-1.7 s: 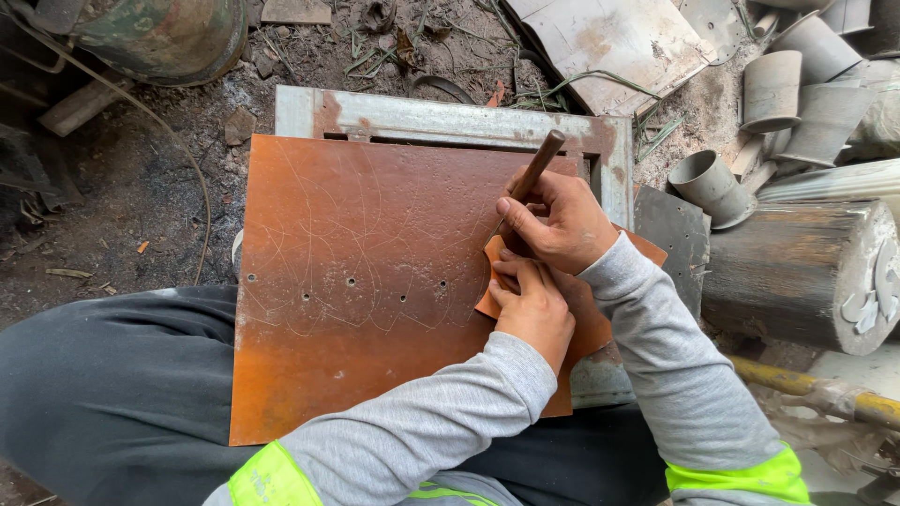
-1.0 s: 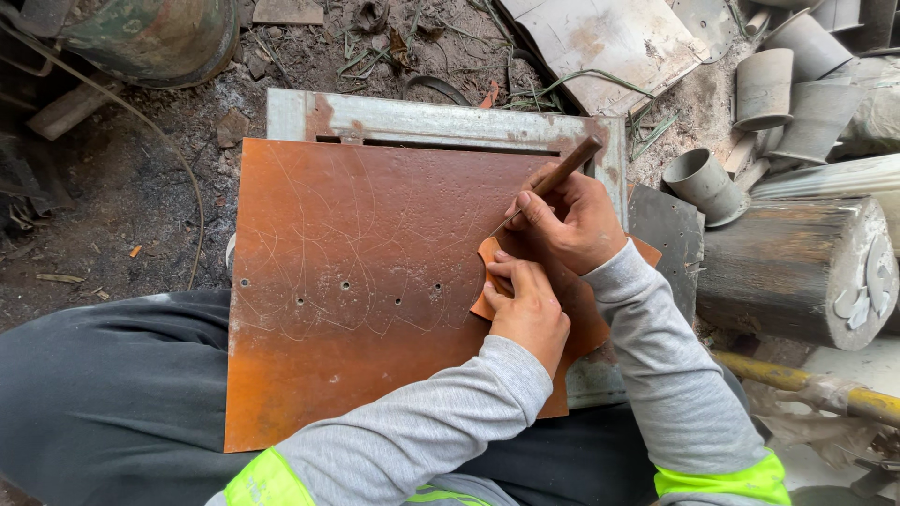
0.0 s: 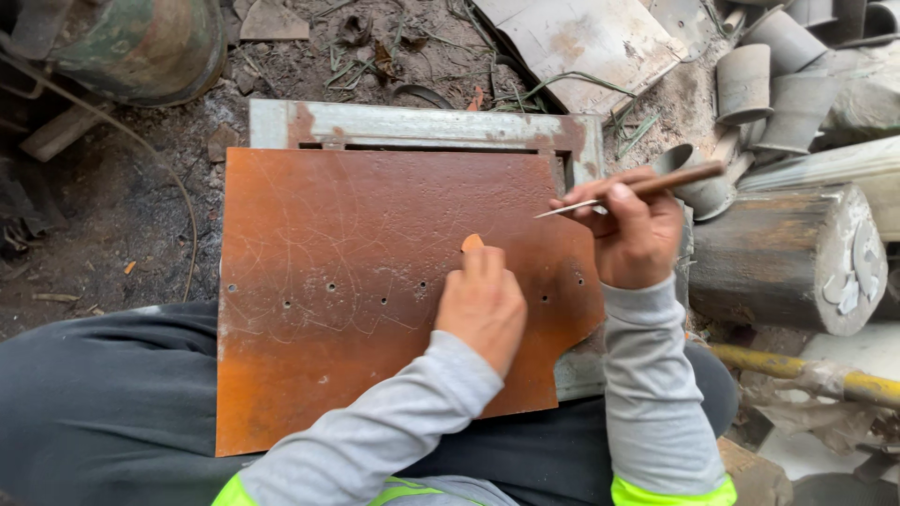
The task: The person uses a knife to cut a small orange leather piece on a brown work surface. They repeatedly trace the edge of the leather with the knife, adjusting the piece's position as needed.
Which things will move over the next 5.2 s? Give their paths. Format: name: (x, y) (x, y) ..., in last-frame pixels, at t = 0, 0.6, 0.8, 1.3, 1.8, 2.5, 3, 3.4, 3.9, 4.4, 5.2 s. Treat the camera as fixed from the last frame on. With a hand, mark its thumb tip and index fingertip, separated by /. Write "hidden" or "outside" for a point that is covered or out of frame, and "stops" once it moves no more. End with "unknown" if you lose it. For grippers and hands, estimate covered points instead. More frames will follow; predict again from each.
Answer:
small curved orange template piece: (472, 247) (424, 320) (253, 273) (84, 334) (249, 321) (518, 273) (528, 257) (531, 258) (531, 260) (518, 269) (512, 272)
wooden-handled scribing knife: (640, 190) (704, 251) (732, 254) (656, 246) (644, 243) (611, 267) (563, 278) (565, 284) (572, 295) (550, 316) (545, 317)
large brown scratched sheet: (398, 292) (398, 292) (398, 292) (396, 282) (389, 273) (405, 284) stops
left hand: (503, 294)/(496, 283) (426, 362)/(401, 324) (259, 321)/(233, 290) (160, 298)/(147, 287) (251, 314)/(244, 287) (516, 251)/(514, 245) (312, 183)/(310, 166) (398, 332)/(408, 307) (449, 348)/(458, 313) (444, 283)/(460, 254) (451, 275)/(484, 242)
right hand: (619, 192)/(612, 191) (690, 221)/(681, 206) (724, 218)/(711, 208) (645, 213)/(640, 220) (630, 215)/(632, 227) (586, 238)/(583, 232) (523, 276)/(546, 260) (530, 272)/(548, 268) (545, 288)/(552, 275) (537, 317)/(530, 296) (515, 320)/(521, 293)

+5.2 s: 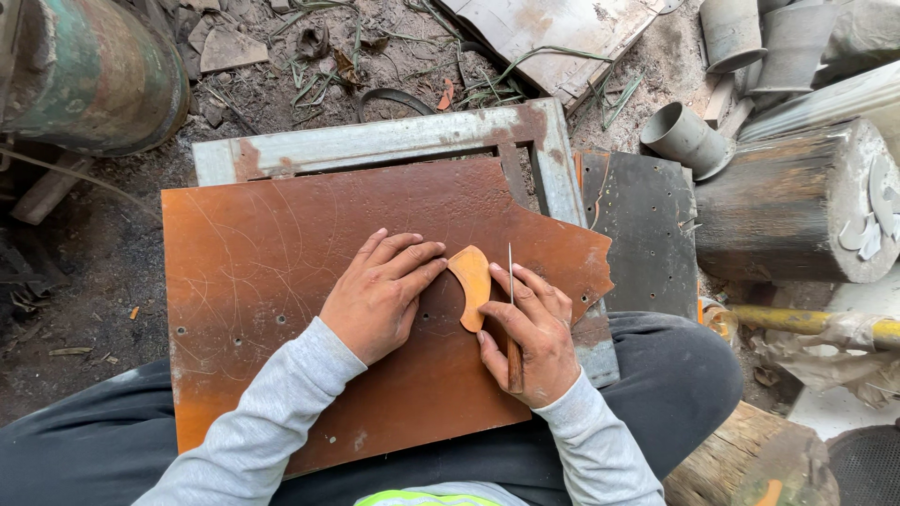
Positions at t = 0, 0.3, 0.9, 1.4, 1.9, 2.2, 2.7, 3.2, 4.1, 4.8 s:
left hand: (413, 296)/(441, 258) (409, 290)/(441, 257) (407, 288)/(439, 255) (406, 285)/(434, 255) (408, 286)/(437, 257) (407, 284)/(437, 257) (404, 284)/(438, 256) (401, 280)/(435, 245) (400, 277)/(432, 242) (450, 319)/(462, 281)

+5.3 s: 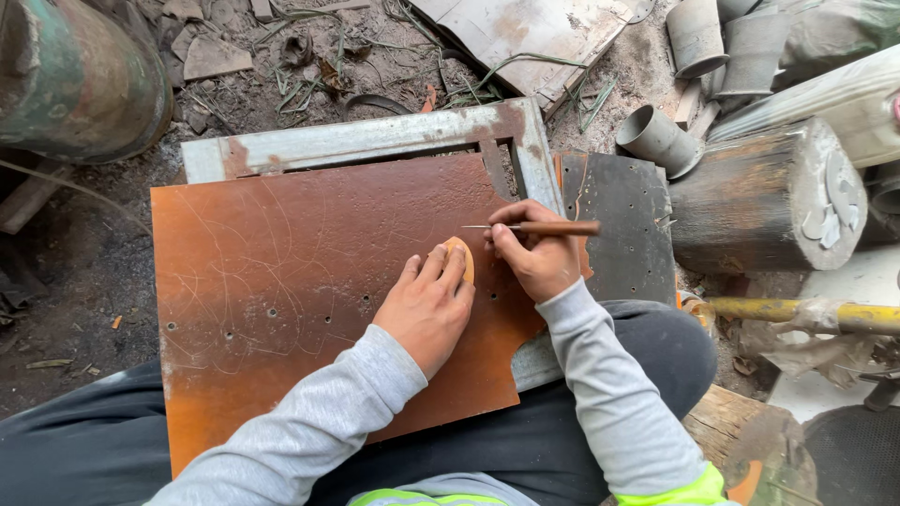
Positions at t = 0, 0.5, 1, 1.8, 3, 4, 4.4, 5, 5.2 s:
wooden-handled scribing knife: (539, 228) (532, 221) (534, 290) (499, 382) (495, 393) (491, 383) (503, 388) (587, 237) (493, 187)
left hand: (455, 305)/(457, 277) (457, 304)/(460, 276) (444, 310)/(459, 278) (441, 316)/(456, 281) (454, 279)/(462, 270) (467, 287)/(465, 280) (462, 298)/(458, 289) (486, 304)/(473, 277) (486, 305)/(475, 282)
right hand: (497, 227)/(495, 224) (491, 225)/(486, 225) (503, 265)/(492, 265) (484, 345)/(476, 340) (472, 357)/(465, 348) (463, 337)/(458, 332) (472, 345)/(465, 342) (539, 237)/(530, 234) (461, 215)/(457, 217)

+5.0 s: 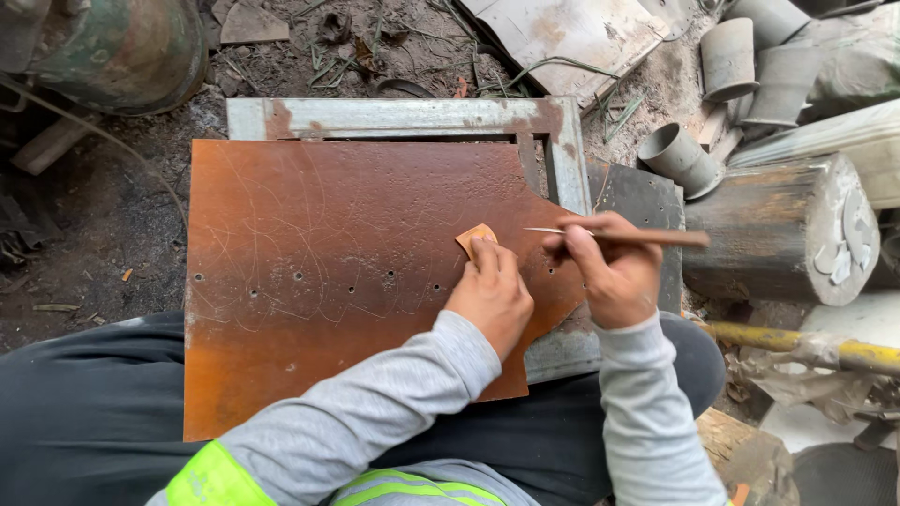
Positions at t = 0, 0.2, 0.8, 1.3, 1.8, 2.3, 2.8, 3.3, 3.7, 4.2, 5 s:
small curved orange template piece: (478, 246) (477, 246) (474, 242) (479, 242) (479, 249) (485, 261) (485, 261) (486, 266) (487, 258) (504, 283) (540, 256)
wooden-handled scribing knife: (623, 236) (534, 178) (513, 175) (540, 176) (579, 171) (542, 205) (499, 211) (483, 206) (583, 184) (646, 236) (566, 288)
left hand: (510, 293)/(500, 265) (509, 294)/(500, 271) (512, 293)/(502, 273) (505, 291)/(498, 265) (519, 298)/(506, 284) (532, 290)/(515, 250) (543, 311)/(534, 289) (541, 310)/(530, 284) (530, 288)/(513, 265) (482, 321)/(485, 295) (463, 169)/(468, 156)
right hand: (575, 231)/(566, 227) (499, 201)/(493, 204) (480, 203)/(480, 208) (507, 195)/(505, 200) (539, 186)/(526, 191) (509, 224)/(502, 229) (476, 239)/(483, 241) (469, 233)/(476, 222) (544, 200)/(536, 195) (626, 229)/(616, 222) (548, 298)/(547, 275)

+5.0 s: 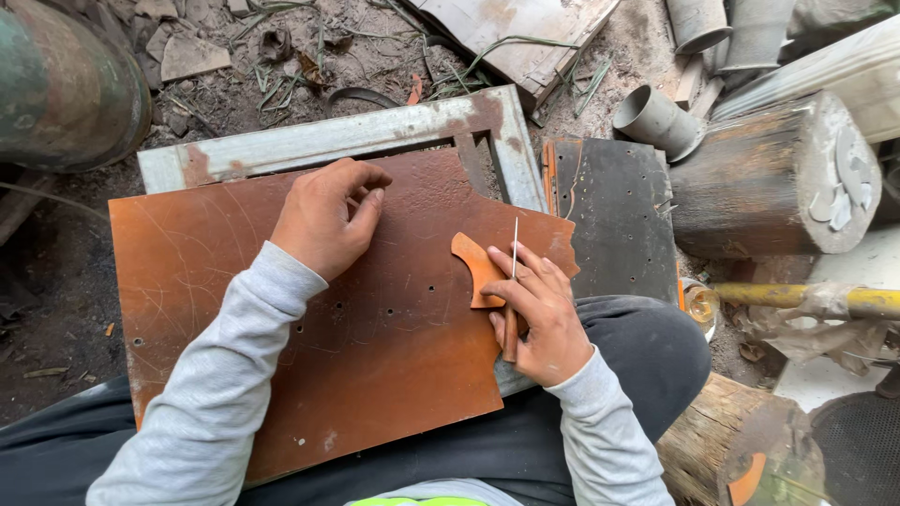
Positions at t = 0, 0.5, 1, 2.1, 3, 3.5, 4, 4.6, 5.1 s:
left hand: (379, 193)/(383, 178) (425, 221)/(434, 216) (428, 235)/(448, 226) (418, 231)/(442, 228) (405, 202)/(424, 184) (407, 203)/(425, 188) (421, 241)/(445, 232) stops
right hand: (496, 312)/(489, 289) (486, 308)/(485, 286) (476, 313)/(480, 289) (470, 314)/(473, 295) (469, 313)/(472, 296) (470, 314)/(471, 296) (470, 312)/(472, 294) (485, 312)/(481, 288) (476, 312)/(475, 295)

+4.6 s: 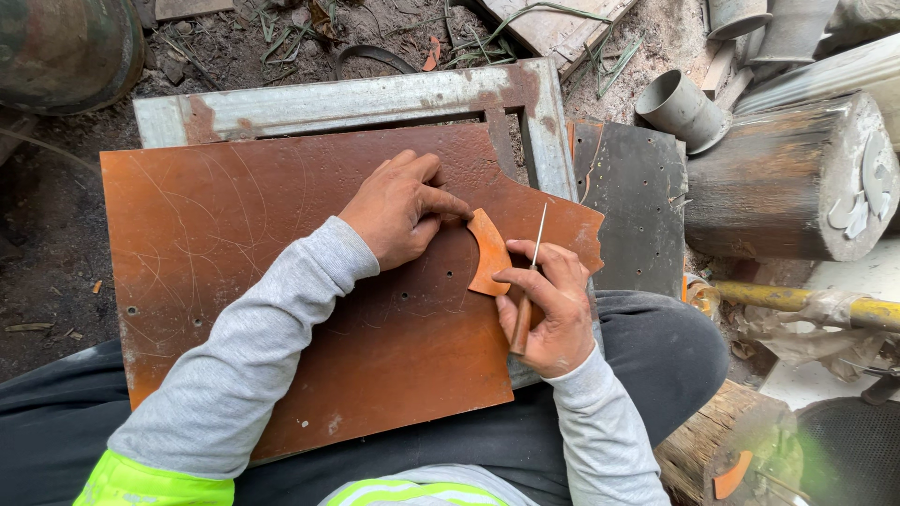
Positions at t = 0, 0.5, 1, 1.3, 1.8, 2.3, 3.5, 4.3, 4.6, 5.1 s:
wooden-handled scribing knife: (529, 290) (522, 289) (522, 290) (520, 288) (518, 289) (523, 293) (559, 228) (543, 369) (534, 376) (550, 378)
left hand: (439, 223)/(465, 213) (438, 222)/(467, 212) (435, 222)/(466, 213) (436, 222)/(465, 213) (434, 223)/(465, 213) (482, 291)/(493, 246) (483, 293)/(490, 249) (486, 299)/(484, 258) (485, 299)/(485, 258) (472, 267)/(474, 265)
right hand: (504, 303)/(502, 278) (494, 302)/(495, 285) (494, 303)/(495, 284) (493, 304)/(493, 283) (492, 303)/(492, 284) (500, 306)/(498, 279) (525, 215)/(512, 216) (529, 333)/(520, 325) (521, 341)/(513, 333) (524, 351)/(511, 339)

